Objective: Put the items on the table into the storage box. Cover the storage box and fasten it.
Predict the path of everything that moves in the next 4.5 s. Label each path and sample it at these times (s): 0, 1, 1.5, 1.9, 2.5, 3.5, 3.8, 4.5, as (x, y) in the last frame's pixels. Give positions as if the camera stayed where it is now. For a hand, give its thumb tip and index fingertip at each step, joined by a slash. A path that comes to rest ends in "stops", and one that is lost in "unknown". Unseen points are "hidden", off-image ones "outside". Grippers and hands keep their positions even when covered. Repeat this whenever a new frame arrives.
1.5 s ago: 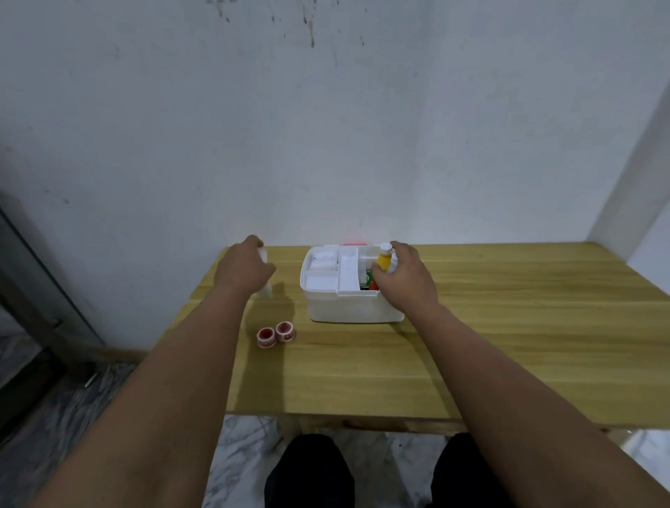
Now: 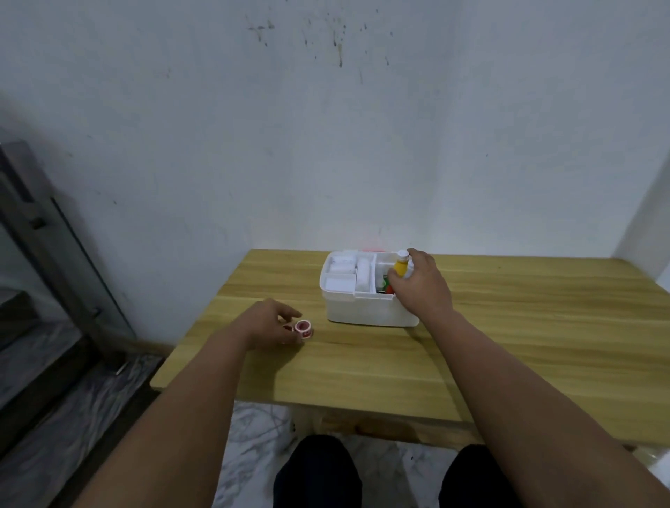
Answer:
pair of red and white tape rolls: (300, 329) (324, 246) (351, 273) (347, 277) (341, 285) stops
clear box lid with red handle and latch: (373, 249) (373, 249) (373, 249) (373, 249) (373, 249) (370, 249) (370, 249) (370, 219)
left hand: (301, 341)/(299, 315) (334, 252)/(329, 247) (350, 272)/(340, 272) (345, 276)/(338, 272) (328, 258)/(324, 257) (337, 249)/(338, 265) (338, 249)/(339, 264) (338, 220)/(328, 226)
right hand: (393, 271)/(408, 251) (393, 269)/(409, 250) (393, 270)/(409, 250) (392, 270)/(408, 250) (385, 261)/(408, 247) (416, 255)/(413, 265) (415, 254)/(413, 264) (415, 225)/(413, 231)

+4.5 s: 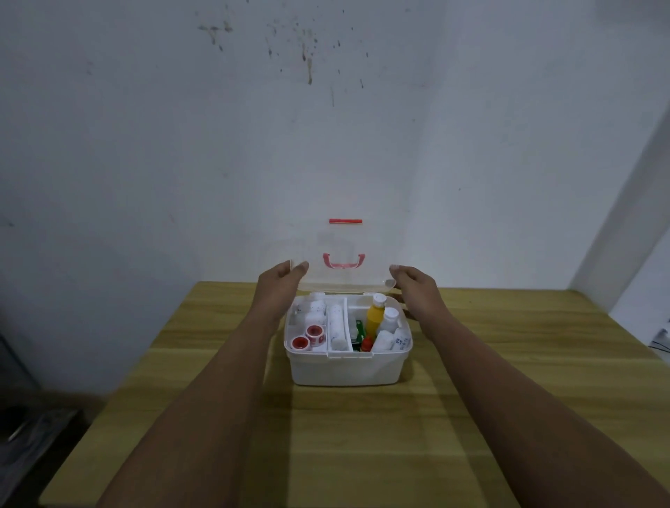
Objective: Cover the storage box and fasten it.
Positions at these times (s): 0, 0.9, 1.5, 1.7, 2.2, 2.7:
clear box lid with red handle and latch: (343, 257) (349, 319) (346, 321) (345, 321) (349, 325) (349, 324)
left hand: (307, 260)/(294, 262) (299, 297)/(293, 295) (300, 312)/(289, 299) (301, 311)/(288, 298) (305, 312)/(287, 296) (307, 316)/(290, 299)
right hand: (393, 265)/(389, 269) (393, 301)/(397, 336) (384, 315)/(387, 299) (368, 316)/(388, 296) (363, 374)/(395, 324) (366, 355)/(404, 305)

